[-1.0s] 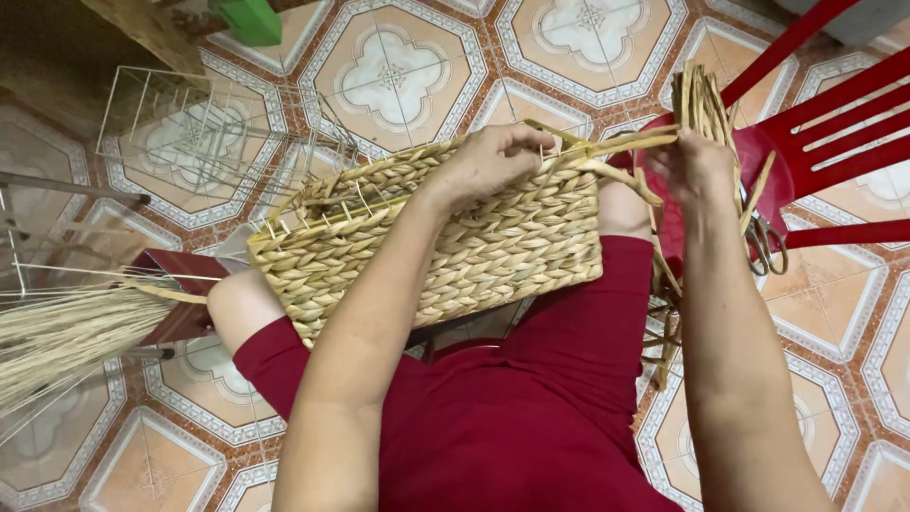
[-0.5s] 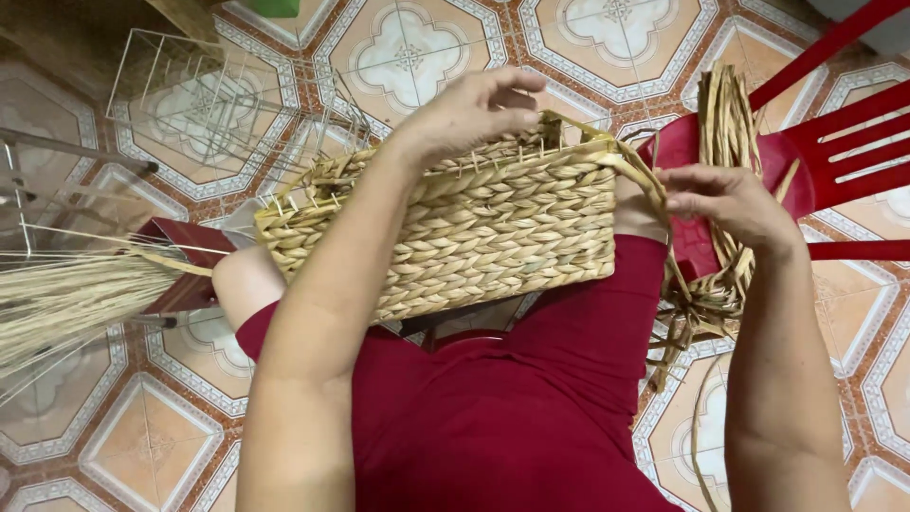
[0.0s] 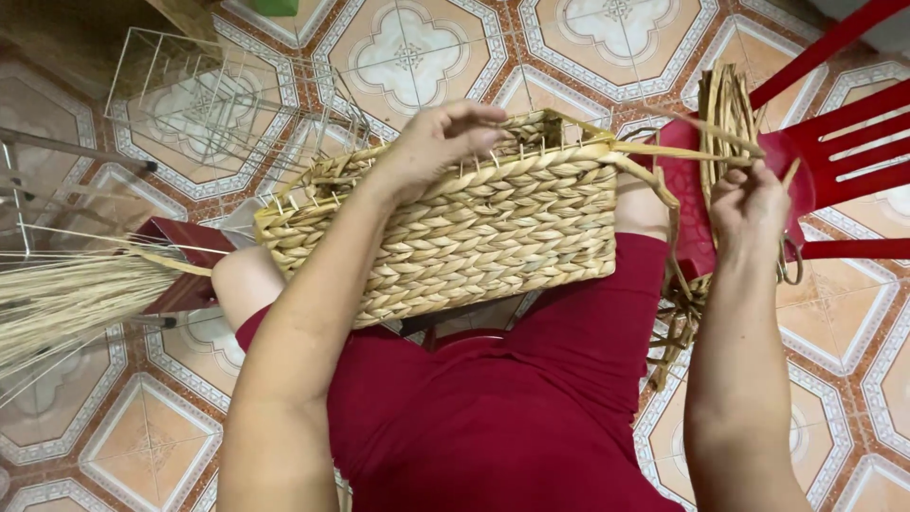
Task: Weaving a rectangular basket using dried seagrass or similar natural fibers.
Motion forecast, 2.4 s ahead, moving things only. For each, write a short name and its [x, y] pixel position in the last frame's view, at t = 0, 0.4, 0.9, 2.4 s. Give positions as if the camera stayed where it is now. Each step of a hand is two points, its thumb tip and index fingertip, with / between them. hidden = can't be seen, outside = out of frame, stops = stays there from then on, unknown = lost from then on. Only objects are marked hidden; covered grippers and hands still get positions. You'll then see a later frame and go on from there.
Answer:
woven rectangular seagrass basket: [444, 228] [448, 223] [449, 230] [450, 281]
dried seagrass weaving strand: [685, 154] [750, 145] [648, 166] [402, 360]
left hand: [497, 135]/[504, 121] [575, 135]/[591, 96] [597, 139]/[623, 109] [304, 308]/[284, 283]
right hand: [765, 160]/[757, 151] [847, 155]/[858, 134] [666, 171]/[658, 161] [577, 298]/[594, 262]

